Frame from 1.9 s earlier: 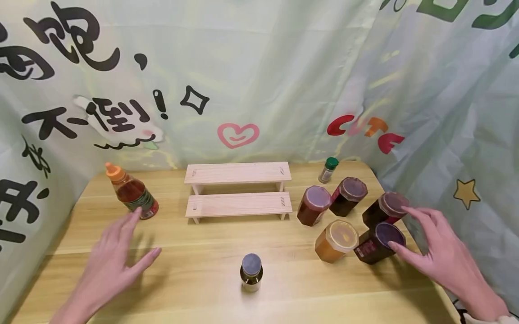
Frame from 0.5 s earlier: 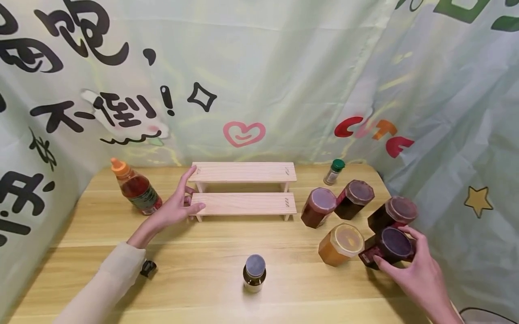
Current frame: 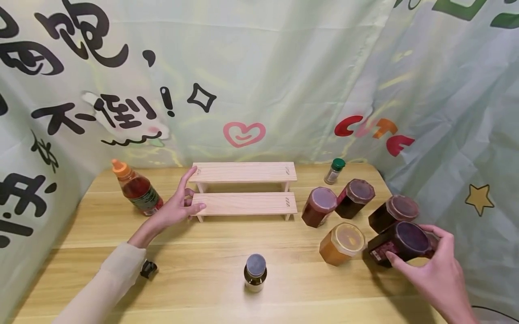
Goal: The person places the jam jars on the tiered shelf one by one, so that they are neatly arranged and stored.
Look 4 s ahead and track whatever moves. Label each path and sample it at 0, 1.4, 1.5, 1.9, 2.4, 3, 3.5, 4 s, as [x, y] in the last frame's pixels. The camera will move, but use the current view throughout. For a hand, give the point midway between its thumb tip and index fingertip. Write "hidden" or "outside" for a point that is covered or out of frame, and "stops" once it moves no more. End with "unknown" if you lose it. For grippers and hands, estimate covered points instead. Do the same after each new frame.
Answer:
dark purple jam jar: [399, 245] [394, 177] [388, 171] [351, 156] [305, 144] [259, 146] [234, 153] [226, 155]
right hand: [415, 243] [408, 170] [401, 164] [360, 148] [312, 135] [265, 138] [239, 146] [231, 148]

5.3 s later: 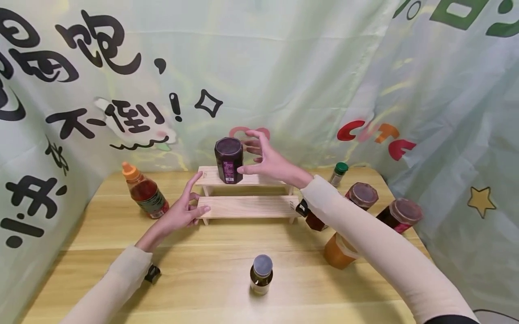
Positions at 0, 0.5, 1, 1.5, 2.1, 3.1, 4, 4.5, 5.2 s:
orange jam jar: [340, 252] [340, 252] [340, 252] [340, 252] [340, 252] [348, 246] [350, 245] [346, 223] [326, 192]
right hand: [246, 150] [275, 154] [325, 172] [353, 206] [364, 233] [355, 243] [359, 242] [359, 219] [337, 185]

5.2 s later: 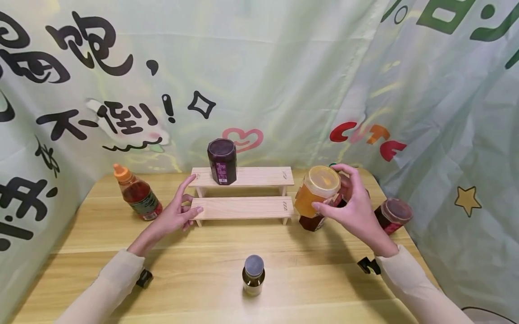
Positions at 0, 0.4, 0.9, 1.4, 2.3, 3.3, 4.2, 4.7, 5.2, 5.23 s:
orange jam jar: [317, 192] [302, 179] [286, 166] [272, 162] [267, 161] stops
red jam jar with white label: [312, 220] [312, 220] [312, 220] [312, 220] [312, 220] [312, 220] [312, 220] [312, 220] [320, 209] [320, 210]
right hand: [329, 186] [312, 173] [295, 159] [280, 153] [274, 154] [284, 157] [318, 175] [322, 191] [321, 204] [322, 204]

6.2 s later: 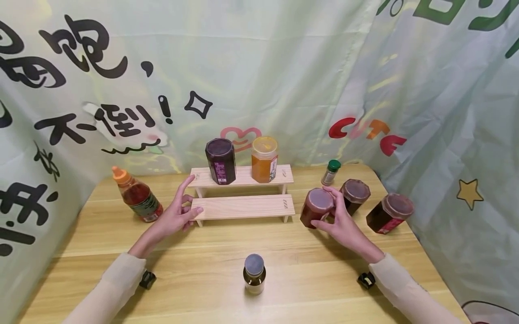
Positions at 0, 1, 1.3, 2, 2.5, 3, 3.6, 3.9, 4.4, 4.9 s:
red jam jar with white label: [316, 208] [313, 211] [311, 209] [280, 202] [250, 199] [228, 199] [219, 197] [216, 197] [216, 197] [210, 196]
right hand: [323, 205] [321, 207] [318, 206] [286, 200] [257, 197] [234, 199] [223, 197] stops

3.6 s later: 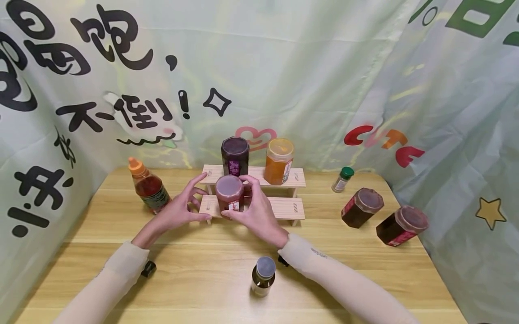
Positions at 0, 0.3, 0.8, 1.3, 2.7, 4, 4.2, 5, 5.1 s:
red jam jar with white label: [230, 195] [228, 195] [227, 195] [221, 194] stops
right hand: [235, 196] [234, 195] [235, 196] [232, 194] [248, 201] [347, 205] [364, 207] [414, 211] [417, 211]

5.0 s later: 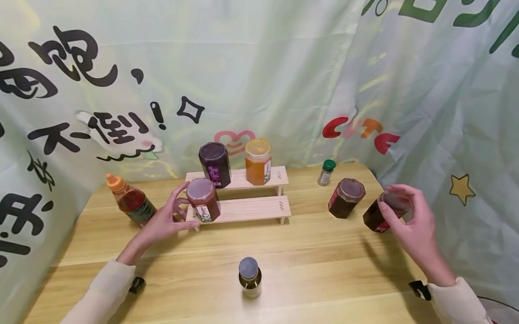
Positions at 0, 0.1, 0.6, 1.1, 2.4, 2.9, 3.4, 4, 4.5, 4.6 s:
dark red jam jar with pink label: [384, 212] [384, 212] [384, 212] [386, 211] [379, 216] [362, 216] [333, 214] [299, 204] [272, 205] [266, 203]
right hand: [392, 197] [395, 197] [399, 199] [398, 207] [388, 213] [374, 214] [345, 212] [310, 201] [280, 202] [274, 201]

